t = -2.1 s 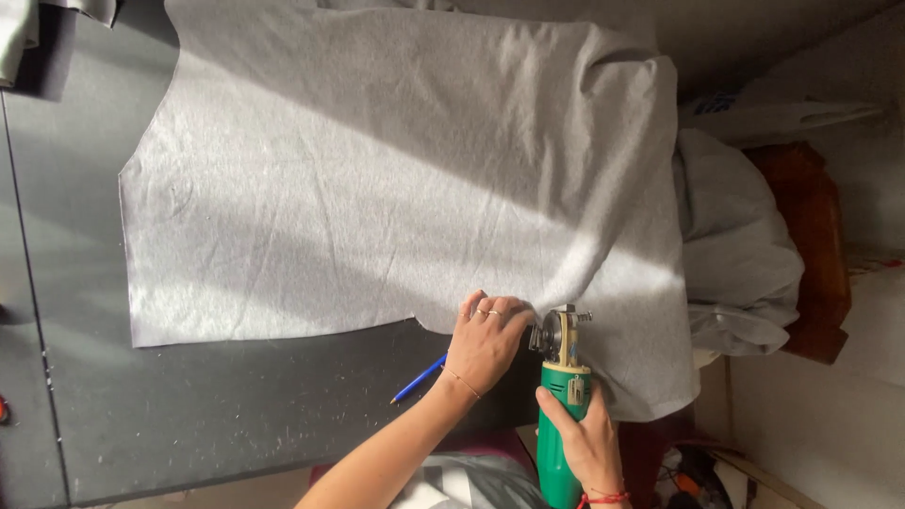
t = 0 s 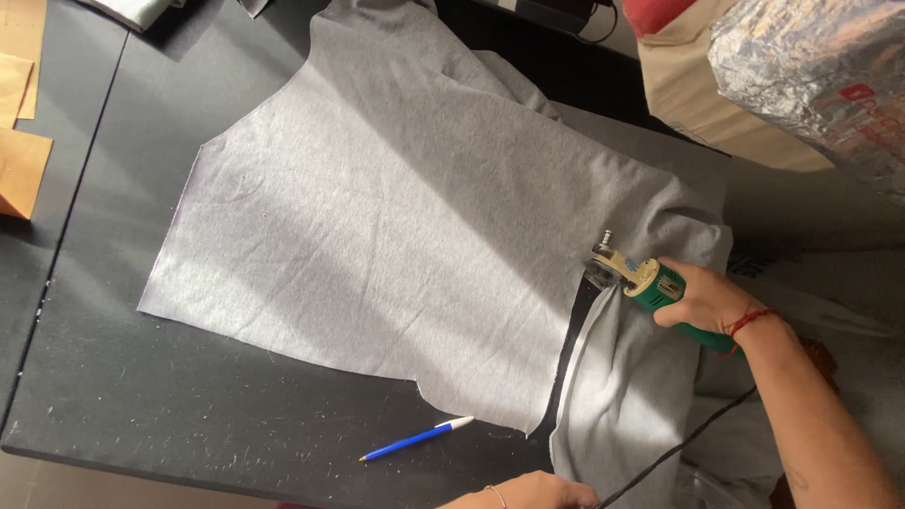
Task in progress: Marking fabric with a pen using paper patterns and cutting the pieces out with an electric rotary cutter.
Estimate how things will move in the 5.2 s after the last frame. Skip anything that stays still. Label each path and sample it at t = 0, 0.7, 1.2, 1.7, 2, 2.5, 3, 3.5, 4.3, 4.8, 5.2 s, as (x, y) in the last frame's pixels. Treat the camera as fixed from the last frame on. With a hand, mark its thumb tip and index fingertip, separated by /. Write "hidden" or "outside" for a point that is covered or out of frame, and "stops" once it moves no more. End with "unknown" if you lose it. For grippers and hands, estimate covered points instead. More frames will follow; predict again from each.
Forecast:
green electric rotary cutter: (658, 290) (588, 250) (500, 221) (413, 191) (341, 169) (223, 141) (421, 317) (565, 465) (474, 441) (375, 414) (296, 397)
gray fabric garment panel: hidden hidden hidden hidden hidden hidden (283, 276) (309, 268) stops
right hand: (663, 319)/(653, 299) (596, 277)/(579, 254) (513, 248)/(511, 233) (418, 230)/(423, 198) (341, 216)/(351, 182) (222, 184)/(239, 151) (417, 351)/(414, 302) (565, 507)/(557, 450) (472, 475)/(478, 440) (378, 448)/(389, 419) (298, 429)/(311, 401)

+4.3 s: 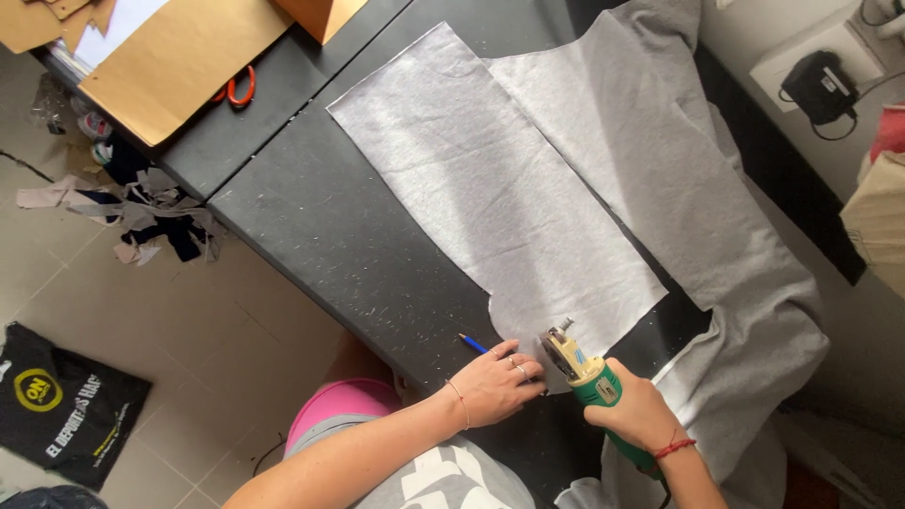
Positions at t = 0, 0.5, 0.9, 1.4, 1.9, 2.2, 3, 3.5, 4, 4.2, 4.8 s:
green electric rotary cutter: (598, 389) (547, 324) (507, 277) (462, 233) (436, 255) (429, 235) (408, 124) (378, 131) (301, 116) (301, 99) (335, 53)
gray fabric scrap strip: hidden hidden hidden (459, 333) (258, 105) (282, 126) (292, 135) (217, 47) outside outside outside
left hand: (522, 404)/(542, 388) (526, 396)/(535, 392) (528, 395)/(545, 378) (460, 362)/(469, 363) (378, 228)/(374, 192) (372, 211)/(382, 217) (367, 229)/(387, 234) (188, 139)/(209, 137) (306, 85)/(315, 68) (306, 98)/(309, 76) (273, 73)/(273, 74)
right hand: (590, 413)/(597, 391) (543, 349)/(552, 334) (501, 301)/(512, 287) (452, 257)/(466, 242) (409, 264)/(442, 252) (403, 237)/(428, 232) (396, 141)/(415, 136) (355, 138)/(383, 132) (279, 89)/(306, 121) (282, 71)/(305, 105) (318, 19)/(337, 65)

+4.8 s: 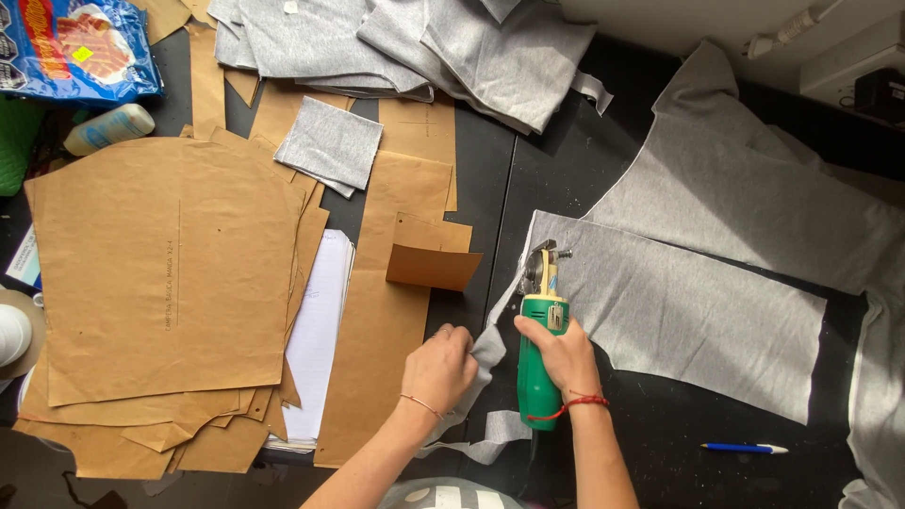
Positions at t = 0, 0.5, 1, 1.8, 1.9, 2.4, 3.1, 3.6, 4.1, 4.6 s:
green electric rotary cutter: (542, 332) (599, 401) (750, 503) (628, 490) (630, 488) (635, 483) (641, 464) (655, 448) (671, 421) (685, 389)
gray fabric garment panel: (672, 311) (672, 311) (700, 328) (720, 345) stops
gray fabric scrap strip: (481, 370) (498, 330) (556, 396) stops
left hand: (465, 355)/(462, 354) (495, 359)/(503, 365) (608, 392)/(619, 367) (607, 406)/(624, 402) (602, 404)/(621, 400) (592, 403)/(625, 390) (590, 400)/(615, 391) (590, 400)/(614, 390) (591, 405)/(614, 391) (610, 396)/(619, 397)
right hand: (520, 319)/(535, 332) (577, 410)/(582, 390) outside/(729, 490) (612, 474)/(616, 475) (616, 465)/(620, 468) (620, 462)/(623, 465) (627, 445)/(628, 446) (638, 430)/(639, 432) (649, 413)/(656, 402) (664, 396)/(666, 373)

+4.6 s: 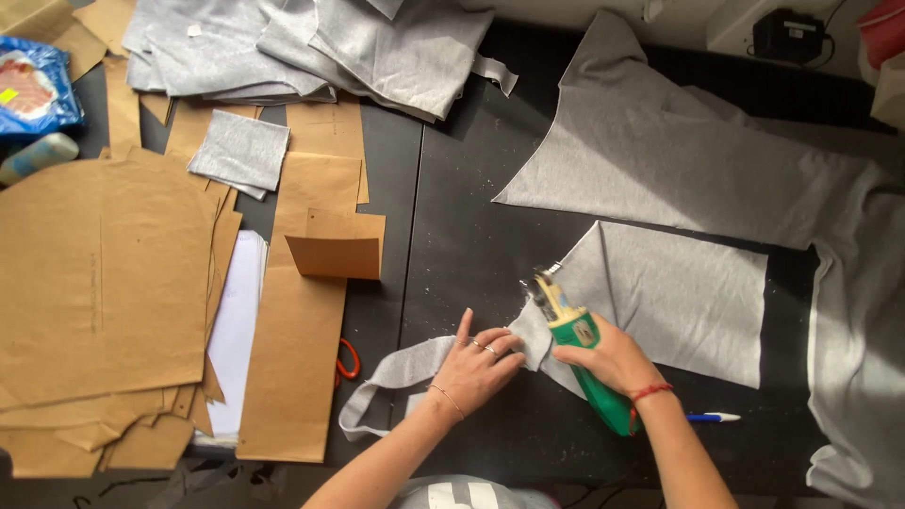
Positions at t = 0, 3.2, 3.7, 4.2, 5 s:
green electric rotary cutter: (580, 344) (783, 367) (644, 364) (509, 360) (469, 356)
large gray fabric sheet: (721, 170) (721, 170) (721, 170) (721, 170) (779, 203)
gray fabric garment panel: (658, 304) (587, 305) (467, 83) (394, 15) (394, 15)
left hand: (511, 359)/(517, 358) (559, 301)/(519, 275) (458, 44)/(468, 39) (410, 130)/(403, 111) (559, 208)/(552, 217)
right hand: (554, 351)/(566, 331) (748, 377)/(818, 371) unknown

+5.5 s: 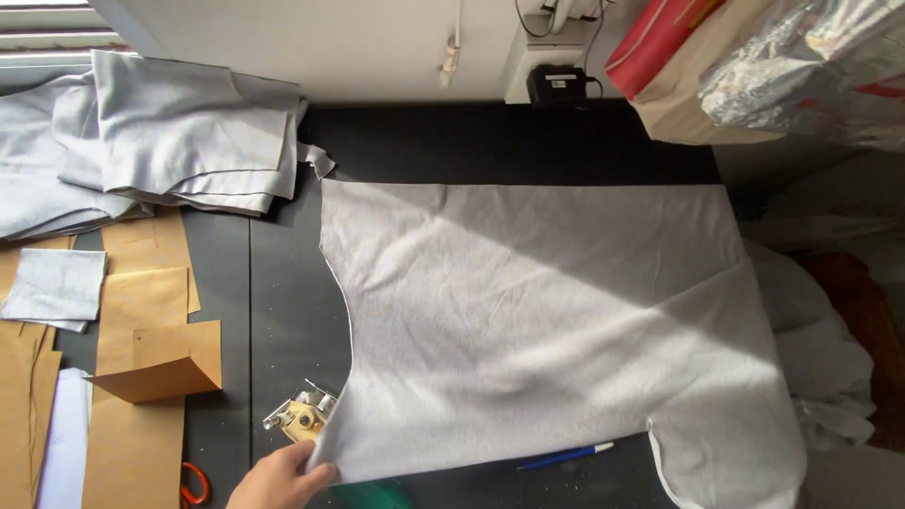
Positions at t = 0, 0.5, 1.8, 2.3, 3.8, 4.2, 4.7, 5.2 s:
blue and white pen: (566, 455) (566, 455) (376, 477) (331, 482) (463, 395) (455, 378) (448, 390) (442, 390)
large gray fabric sheet: (552, 325) (552, 327) (592, 290) stops
long rectangular brown paper pattern: (139, 417) (139, 417) (139, 417) (139, 449) (413, 370) (404, 354) (402, 355) (398, 350)
left hand: (328, 469)/(321, 476) (349, 480)/(335, 498) outside outside (370, 461)/(361, 428) (356, 487)/(350, 453) (363, 503)/(362, 463) (411, 494)/(417, 458)

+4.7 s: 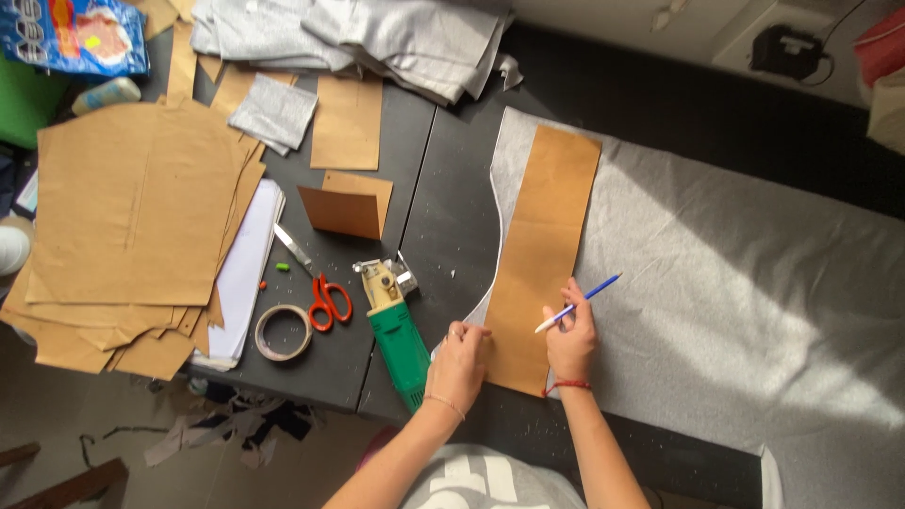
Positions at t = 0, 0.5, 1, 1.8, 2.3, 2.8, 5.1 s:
blue and white pen: (578, 303) (572, 300) (579, 299) (526, 305) (503, 296) (552, 143) hidden
left hand: (473, 369)/(484, 335) (515, 380)/(528, 353) (524, 382)/(536, 356) (530, 382)/(543, 356) (530, 375)/(544, 343) (522, 356)/(550, 318) (489, 315)/(494, 311)
right hand: (545, 311)/(560, 294) (543, 312)/(555, 290) (550, 310)/(562, 291) (512, 313)/(509, 310) (492, 308)/(493, 316) (535, 158)/(537, 158) unknown

